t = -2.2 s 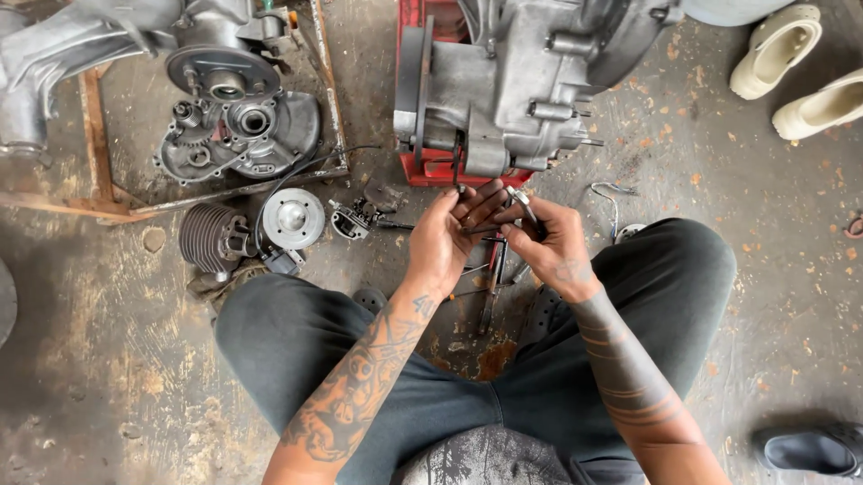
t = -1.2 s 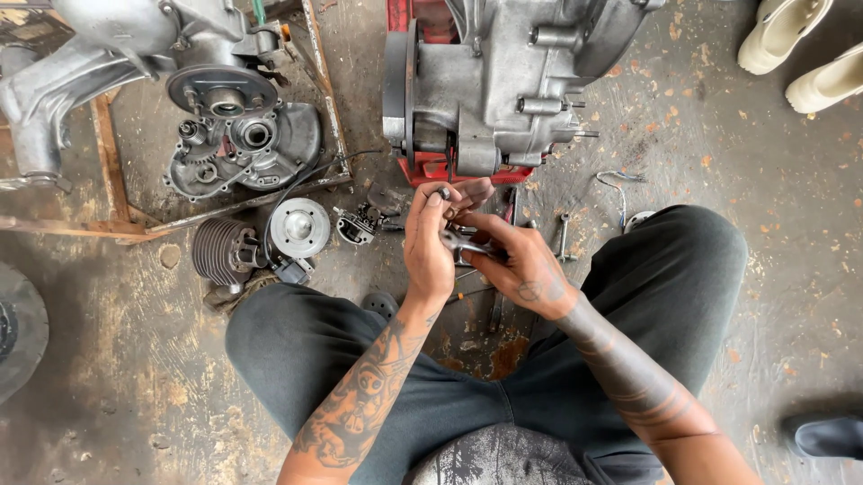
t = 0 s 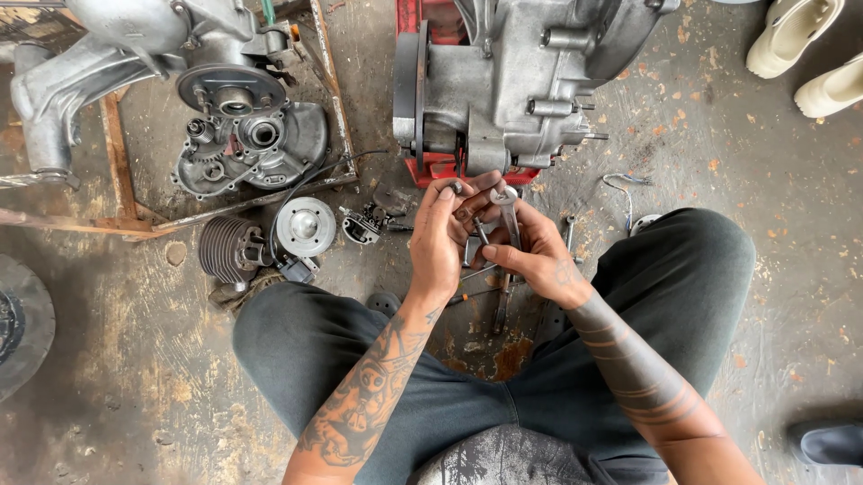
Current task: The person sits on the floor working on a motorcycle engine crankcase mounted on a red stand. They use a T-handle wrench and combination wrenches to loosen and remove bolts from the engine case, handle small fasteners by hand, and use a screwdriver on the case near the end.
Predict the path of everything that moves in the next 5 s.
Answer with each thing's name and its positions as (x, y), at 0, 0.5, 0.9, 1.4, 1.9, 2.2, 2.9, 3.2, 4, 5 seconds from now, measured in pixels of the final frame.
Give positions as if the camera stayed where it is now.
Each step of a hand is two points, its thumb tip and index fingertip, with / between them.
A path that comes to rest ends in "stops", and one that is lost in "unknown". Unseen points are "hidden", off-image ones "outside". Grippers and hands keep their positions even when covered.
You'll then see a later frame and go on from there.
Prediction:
silver open-end wrench: (511, 224) (509, 217) (509, 217) (513, 221) (501, 221) (508, 215) (515, 211) (515, 211) (537, 203) (550, 202)
long dark steel bolt: (480, 230) (479, 229) (479, 231) hidden hidden hidden hidden hidden hidden (506, 228)
small dark nut: (456, 187) (473, 198) (475, 212) (481, 223) (494, 227) (504, 232) (512, 233) (510, 238) (486, 208) hidden
left hand: (449, 189)/(468, 192) (477, 197)/(502, 199) (467, 214)/(486, 223) (474, 223)/(492, 227) (487, 230)/(503, 232) (503, 235)/(513, 233) (509, 235)/(517, 234) (506, 239)/(522, 238) (483, 209)/(483, 214) (501, 233)/(514, 220)
right hand: (486, 249)/(487, 221) (490, 239)/(486, 220) (489, 242)/(483, 215) (489, 243)/(481, 225) (488, 235)/(480, 239) (496, 227)/(488, 235) (500, 229)/(498, 233) (500, 229)/(494, 231) (519, 228)/(509, 223) (520, 232)/(518, 226)

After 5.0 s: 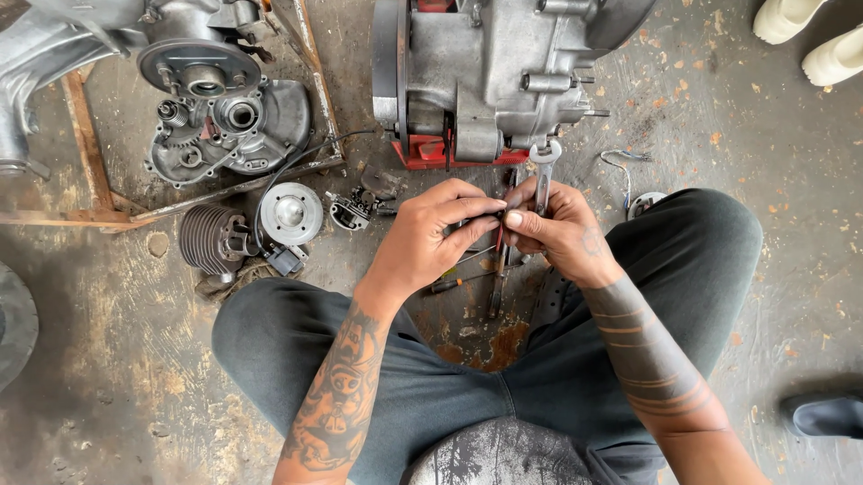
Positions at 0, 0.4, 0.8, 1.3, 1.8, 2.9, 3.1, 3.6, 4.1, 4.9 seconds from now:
silver open-end wrench: (542, 185) (534, 179) (559, 177) (535, 189) (547, 181) (550, 189) (551, 188) (546, 187) (546, 188) (522, 190)
long dark steel bolt: (496, 213) (495, 205) (497, 197) (487, 204) (480, 189) (482, 187) (484, 187) (486, 188) (489, 188) (481, 190)
left hand: (491, 220)/(504, 206) (483, 207)/(493, 197) (474, 207)/(483, 191) (483, 213)/(491, 191) (454, 185)/(454, 167) (459, 188)/(461, 169) (461, 191)/(463, 170) stops
right hand: (511, 217)/(509, 211) (518, 211)/(512, 198) (525, 200)/(520, 186) (500, 213)/(506, 193) (509, 201)/(514, 188) (504, 205)/(514, 188) (506, 200)/(517, 184) (508, 195)/(513, 185) (513, 194)/(517, 187) (523, 184)/(502, 203)

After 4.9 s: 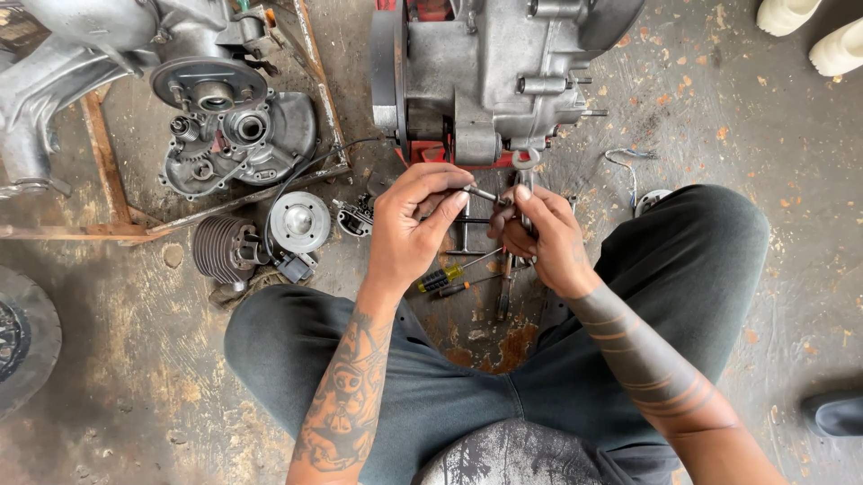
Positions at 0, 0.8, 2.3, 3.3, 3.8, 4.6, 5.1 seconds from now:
silver open-end wrench: (525, 193) (520, 197) (495, 218) (558, 198) (625, 145) (609, 137) (645, 141)
long dark steel bolt: (483, 194) (484, 200) hidden hidden hidden (533, 97) (516, 108)
left hand: (465, 193)/(470, 177) (465, 199)/(474, 183) (363, 209)/(359, 208) (275, 35)/(269, 21) (541, 106)/(553, 77) (525, 103)/(532, 93) (494, 125)/(501, 114)
right hand: (525, 187)/(505, 206) (520, 192)/(505, 220) (479, 234)/(485, 246) (531, 204)/(528, 218) (577, 150)/(566, 145) (566, 137)/(574, 112) (603, 133)/(600, 124)

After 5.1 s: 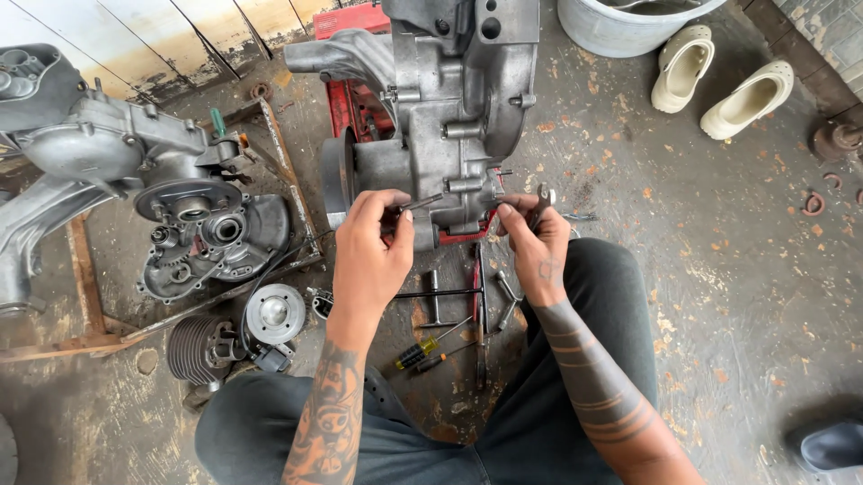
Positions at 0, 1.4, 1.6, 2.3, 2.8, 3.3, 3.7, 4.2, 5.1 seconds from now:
silver open-end wrench: (538, 212) (453, 303) (472, 287) (531, 235) (534, 220) (543, 166) (528, 165) (514, 169) (504, 169)
long dark steel bolt: (421, 202) hidden hidden hidden hidden (370, 153) hidden hidden hidden
left hand: (405, 217)/(409, 208) (367, 253)/(372, 266) (322, 258)/(327, 263) (305, 288)/(310, 290) (275, 255)/(279, 253) (362, 167)/(368, 146) (429, 178)/(425, 132) (425, 163)/(430, 132) (431, 155)/(435, 130)
right hand: (504, 208)/(501, 202) (430, 288)/(425, 280) (438, 269)/(436, 263) (498, 229)/(493, 226) (504, 214)/(500, 210) (513, 173)/(512, 145) (512, 166)/(513, 122) (494, 176)/(494, 137) (482, 179)/(477, 150)

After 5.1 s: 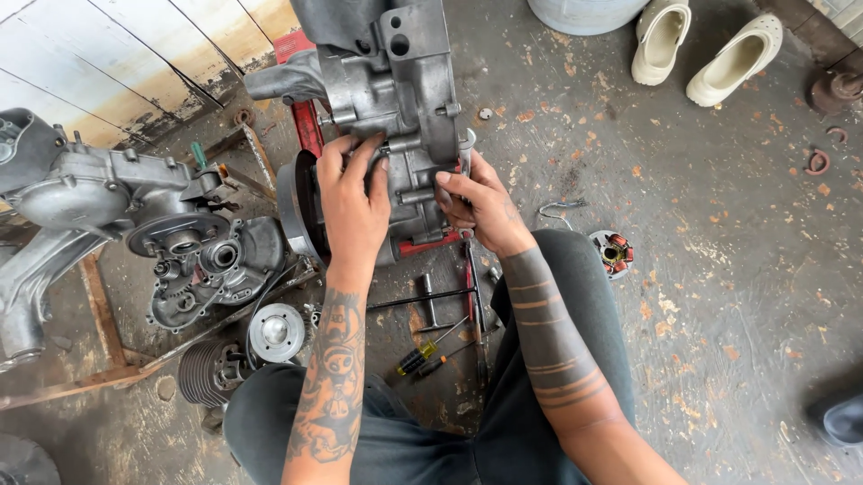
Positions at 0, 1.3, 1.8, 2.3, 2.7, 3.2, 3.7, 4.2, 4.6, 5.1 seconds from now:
silver open-end wrench: (465, 162) (476, 134) (484, 145) (492, 138) (493, 140) (486, 139) (528, 126) (648, 178) (605, 247) (597, 166)
long dark steel bolt: hidden (351, 166) (319, 198) (306, 215) (297, 223) (309, 231) (331, 254) (463, 275) (474, 283) (506, 262)
left hand: (385, 159)/(384, 134) (328, 178)/(332, 165) (306, 210)/(300, 192) (296, 223)/(291, 208) (283, 231)/(280, 213) (290, 236)/(291, 221) (313, 258)/(317, 243) (450, 288)/(457, 284) (476, 289)/(484, 282) (502, 258)/(502, 254)
right hand: (444, 175)/(437, 146) (454, 157)/(456, 161) (490, 112)/(465, 131) (469, 116)/(469, 121) (468, 113)/(478, 122) (468, 117)/(473, 127) (509, 108)/(499, 118) (636, 160)/(622, 163) (598, 246)/(596, 245) (583, 171)/(582, 169)

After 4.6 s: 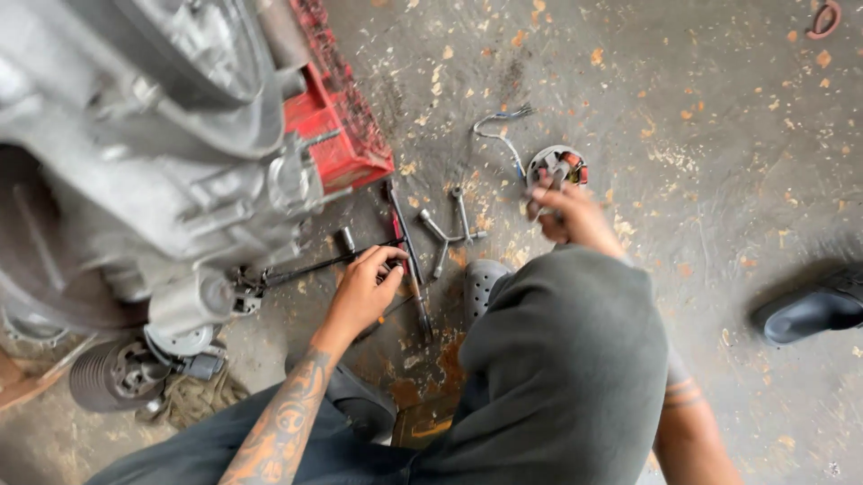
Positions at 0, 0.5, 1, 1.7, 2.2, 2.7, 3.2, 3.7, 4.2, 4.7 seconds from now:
silver open-end wrench: (550, 191) (541, 55) (509, 16) (461, 188) (347, 261) (347, 279) (377, 258) (347, 245) (346, 189) (302, 241)
long dark steel bolt: (395, 263) (439, 209) (444, 205) (438, 195) (344, 276) hidden hidden hidden hidden hidden
left hand: (399, 271)/(408, 258) (433, 205)/(434, 198) (435, 203)/(434, 199) (437, 191)/(439, 190) (349, 278)/(351, 268) (298, 270)/(300, 264) (251, 271)/(251, 263) (257, 265)/(259, 253) (270, 302)/(253, 269) (258, 261)/(244, 221)
right hand: (540, 192)/(539, 189) (524, 65)/(523, 62) (508, 22)/(510, 12) (442, 204)/(446, 207) (340, 286)/(354, 284) (343, 295)/(352, 294) (372, 269)/(374, 269) (342, 259)/(349, 258) (342, 225)/(373, 219) (289, 272)/(286, 255)

